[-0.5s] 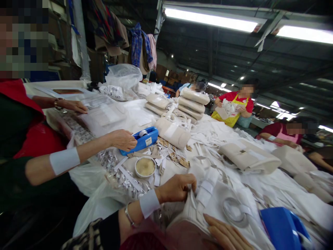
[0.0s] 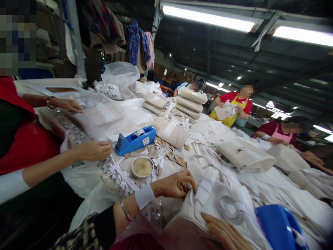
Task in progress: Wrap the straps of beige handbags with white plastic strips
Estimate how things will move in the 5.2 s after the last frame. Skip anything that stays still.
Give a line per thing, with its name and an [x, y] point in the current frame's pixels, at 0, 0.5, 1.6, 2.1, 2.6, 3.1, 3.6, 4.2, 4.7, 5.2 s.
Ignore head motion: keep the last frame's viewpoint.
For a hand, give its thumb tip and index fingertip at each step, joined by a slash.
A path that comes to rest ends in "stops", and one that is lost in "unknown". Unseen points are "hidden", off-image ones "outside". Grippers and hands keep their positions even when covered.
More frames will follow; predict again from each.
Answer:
beige handbag with coiled straps: [206, 221] [205, 222] [225, 220] [225, 221] [223, 232] [223, 230] [220, 234] [210, 220] [210, 220] [206, 219]
left hand: [185, 197]/[196, 197] [190, 204]/[186, 201] unknown

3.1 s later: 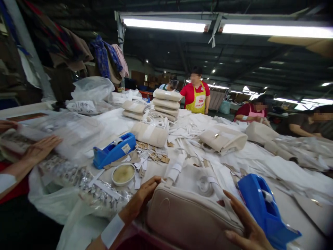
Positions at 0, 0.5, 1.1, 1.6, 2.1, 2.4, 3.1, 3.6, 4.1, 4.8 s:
beige handbag with coiled straps: [194, 208] [193, 213] [188, 205] [189, 205] [185, 205] [179, 200] [177, 199] [178, 199] [183, 200] [192, 197]
left hand: [160, 185]/[166, 183] [169, 194]/[163, 193] [169, 186]/[164, 188] [167, 186]/[166, 178] [167, 192]/[178, 185] [172, 177]/[168, 168] [177, 165]/[176, 157] [188, 158]/[191, 158] [193, 156]/[196, 158] [194, 162]/[199, 163]
right hand: [228, 225]/[226, 194] [225, 219]/[228, 202] [219, 206]/[220, 201] [214, 199]/[215, 200] [195, 194]/[187, 189] [188, 186]/[180, 183] [191, 188]/[181, 176] [189, 184]/[180, 173] [188, 183]/[182, 172] [213, 171]/[207, 166]

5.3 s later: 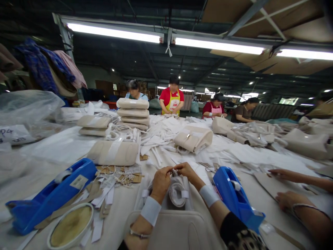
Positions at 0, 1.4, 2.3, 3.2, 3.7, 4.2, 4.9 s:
beige handbag with coiled straps: [172, 222] [172, 229] [174, 237] [173, 233] [181, 230] [178, 225] [171, 225]
white plastic strip: hidden hidden [218, 209] [197, 156] [166, 208] [177, 207] [184, 190]
left hand: [169, 173]/[174, 170] [169, 174]/[173, 169] [169, 174]/[173, 169] [169, 173]/[172, 168] [175, 175]/[178, 166] [183, 181]/[189, 177] [167, 176]/[175, 174]
right hand: [176, 173]/[171, 173] [202, 175]/[204, 171] [204, 180]/[206, 178] [208, 143]/[211, 144] [176, 173]/[178, 170] [173, 149]/[172, 149] [227, 161]/[218, 145]

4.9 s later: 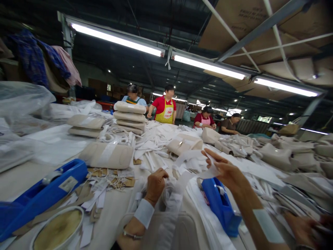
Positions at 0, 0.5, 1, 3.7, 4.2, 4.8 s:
beige handbag with coiled straps: [164, 226] [162, 237] [160, 234] [164, 234] [167, 235] [161, 237]
white plastic strip: [178, 191] [205, 213] [235, 238] hidden hidden [163, 198]
left hand: [162, 179]/[169, 178] [162, 178]/[165, 180] [169, 186]/[168, 182] [157, 173]/[158, 174] [156, 171]/[158, 171] [158, 170]/[158, 172]

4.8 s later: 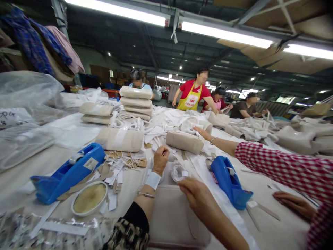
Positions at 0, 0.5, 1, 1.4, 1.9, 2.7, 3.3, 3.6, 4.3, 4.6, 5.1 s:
beige handbag with coiled straps: [174, 207] [171, 201] [168, 203] [166, 205] [169, 216] [174, 207] [170, 204] [169, 201] [174, 207] stops
white plastic strip: [174, 177] [170, 156] [161, 152] [165, 176] [163, 209] [167, 202] [171, 197] [171, 185] [174, 240] outside outside
right hand: [184, 183]/[179, 185] [172, 161]/[172, 161] [165, 163]/[166, 159] [172, 185]/[162, 187] [168, 203]/[160, 199] [179, 233]/[164, 225] [180, 233]/[166, 224] [179, 238]/[167, 228] outside outside outside

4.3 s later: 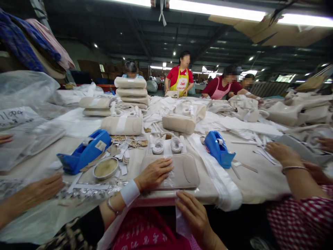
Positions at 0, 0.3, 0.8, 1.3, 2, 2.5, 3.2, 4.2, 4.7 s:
white plastic strip: [172, 185] [172, 194] [166, 197] [164, 200] [166, 170] [168, 171] [169, 169] [167, 169] [170, 166]
left hand: [168, 176]/[175, 169] [167, 176]/[175, 169] [168, 177]/[174, 169] [167, 175]/[174, 169] [159, 171]/[165, 152] [165, 175]/[169, 155] [167, 175]/[169, 166] [166, 175]/[174, 168] [167, 176]/[173, 167]
right hand: [184, 209]/[176, 203] [181, 213]/[170, 206] [166, 221]/[157, 216] [164, 219]/[161, 224] [168, 157]/[169, 162] [170, 157]/[170, 162] [171, 159]/[170, 161] [212, 142]/[209, 142] [226, 145]/[225, 145]

